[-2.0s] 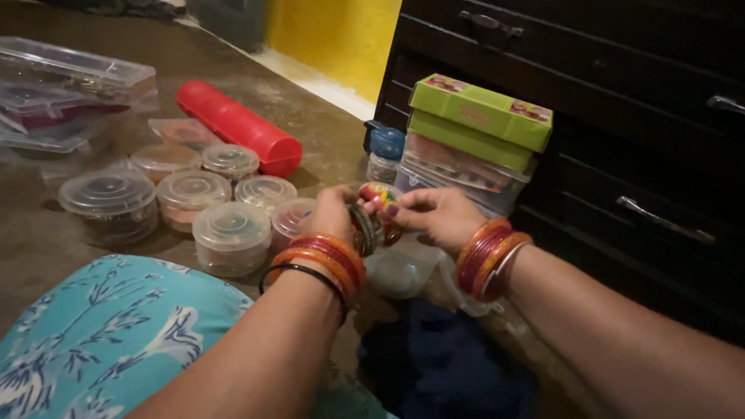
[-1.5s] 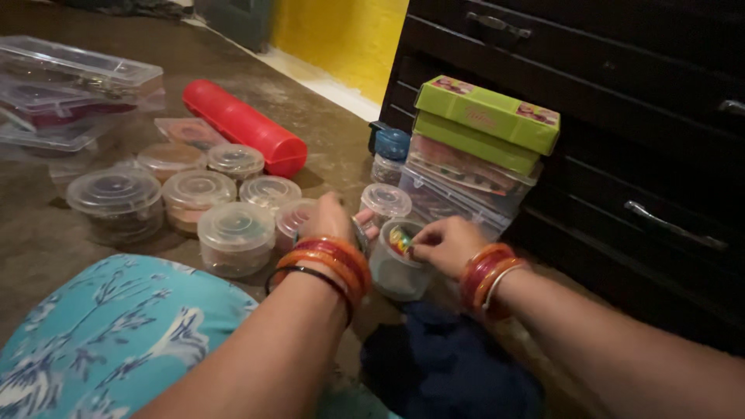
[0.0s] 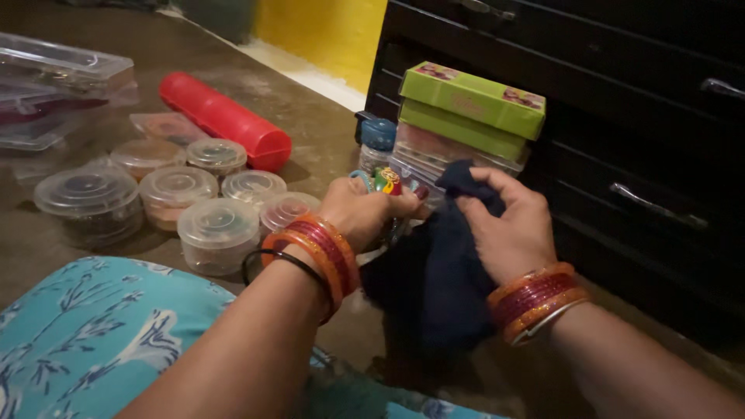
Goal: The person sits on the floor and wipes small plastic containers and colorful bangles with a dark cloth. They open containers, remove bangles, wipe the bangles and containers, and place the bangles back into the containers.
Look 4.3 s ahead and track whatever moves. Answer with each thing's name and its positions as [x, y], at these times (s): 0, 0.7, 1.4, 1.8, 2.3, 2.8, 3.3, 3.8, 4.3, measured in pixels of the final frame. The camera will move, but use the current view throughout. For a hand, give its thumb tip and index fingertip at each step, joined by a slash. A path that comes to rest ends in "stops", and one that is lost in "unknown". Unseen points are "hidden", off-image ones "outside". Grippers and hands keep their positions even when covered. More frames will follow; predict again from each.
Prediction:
dark blue cloth: [442, 265] [421, 296] [423, 318] [438, 303] [433, 319] [419, 314] [434, 315] [407, 328] [419, 318]
wide multicolored bangle with thin blue bangle: [385, 186] [411, 207] [416, 213] [423, 203] [415, 217] [423, 200] [413, 205] stops
blue and silver bangles: [410, 200] [428, 208] [447, 216] [451, 208] [448, 220] [457, 207] [456, 217] [457, 212] [446, 211]
left hand: [421, 201]/[415, 201] [436, 219]/[438, 231] [448, 227]/[444, 243] [443, 232]/[453, 236] [443, 227]/[449, 240] [443, 230]/[454, 231] [437, 219]/[448, 237] [436, 223]/[445, 227] [430, 223]/[441, 226]
right hand: [463, 201]/[460, 180] [451, 230]/[447, 201] [447, 243]/[444, 241] [454, 228]/[453, 232] [449, 240]/[463, 237] [453, 231]/[446, 249] [446, 235]/[461, 238] [447, 233]/[428, 252] [444, 232]/[448, 246]

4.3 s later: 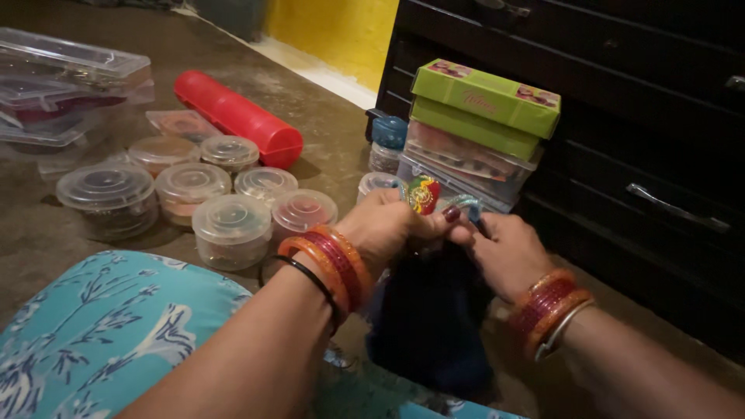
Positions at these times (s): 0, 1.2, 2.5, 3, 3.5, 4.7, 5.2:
dark blue cloth: [431, 317] [417, 321] [419, 318] [420, 328] [396, 326] [405, 354] [405, 354]
wide multicolored bangle with thin blue bangle: [423, 198] [419, 193] [412, 197] [418, 210] [366, 170] [364, 209] [383, 210]
blue and silver bangles: [462, 208] [468, 209] [456, 210] [457, 225] [407, 184] [375, 207] [402, 206]
left hand: [445, 220]/[456, 224] [446, 202]/[459, 215] [438, 218]/[442, 225] [444, 221]/[454, 240] [398, 180]/[410, 184] [374, 179]/[383, 186] [397, 163]/[412, 180]
right hand: [458, 230]/[462, 244] [452, 225]/[449, 250] [450, 231]/[453, 238] [453, 241]/[466, 243] [423, 294]/[427, 271] [402, 319]/[412, 321] [418, 219]/[418, 208]

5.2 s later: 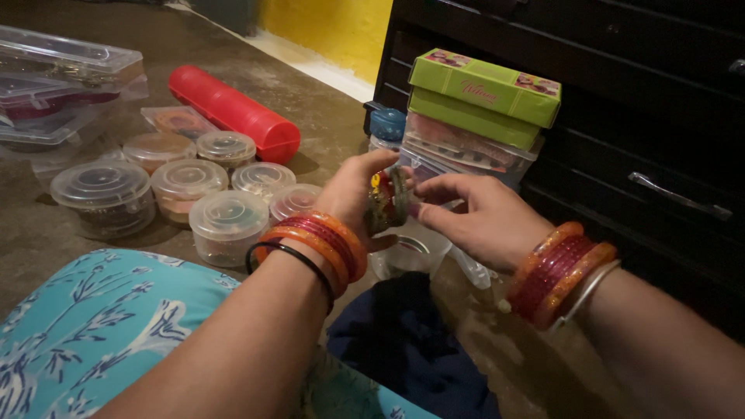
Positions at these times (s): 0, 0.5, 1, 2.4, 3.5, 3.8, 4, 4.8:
wide multicolored bangle with thin blue bangle: [380, 200] [398, 203] [277, 204] [286, 202] stops
blue and silver bangles: [398, 196] [424, 192] [451, 206] [416, 225] [404, 235] stops
left hand: [392, 152]/[408, 170] [402, 153]/[417, 178] [320, 160]/[336, 166] [328, 165]/[345, 167] stops
right hand: [415, 209]/[415, 198] [426, 197]/[418, 207] [444, 195]/[438, 209] [414, 231]/[415, 242] [404, 245]/[407, 248] [404, 244]/[405, 248] [402, 242]/[407, 250] [400, 248]/[403, 252]

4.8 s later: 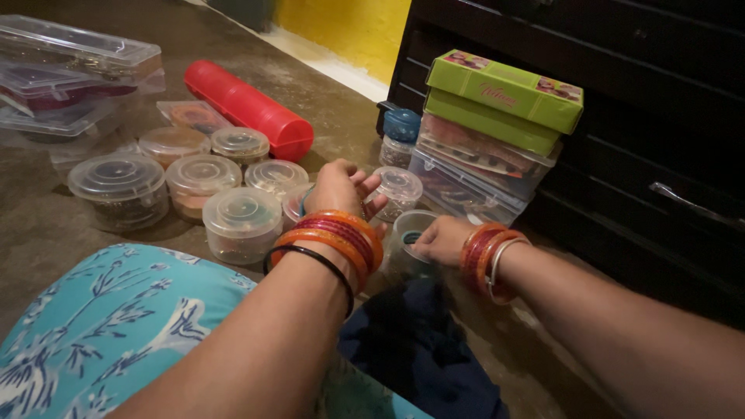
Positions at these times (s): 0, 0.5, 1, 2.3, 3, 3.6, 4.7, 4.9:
dark blue cloth: [419, 349] [419, 349] [419, 349] [419, 340] [441, 303] [610, 241] [565, 221] [602, 242]
wide multicolored bangle with thin blue bangle: [306, 203] [306, 203] [308, 202] hidden [401, 171] hidden [669, 90] [612, 139]
blue and silver bangles: [413, 240] [411, 241] hidden [426, 222] [426, 222] hidden hidden hidden
left hand: [350, 165]/[364, 169] [349, 166]/[365, 170] [349, 166]/[366, 170] [355, 172]/[358, 177] [425, 187]/[410, 204] [498, 226]/[484, 227] [664, 49]/[665, 90] [609, 99]/[608, 150]
right hand: [415, 251]/[417, 255] [411, 244]/[413, 250] [408, 239]/[415, 250] [428, 263]/[416, 246] [473, 316]/[461, 306] [629, 224]/[581, 135] [579, 147]/[548, 144] [594, 160]/[572, 132]

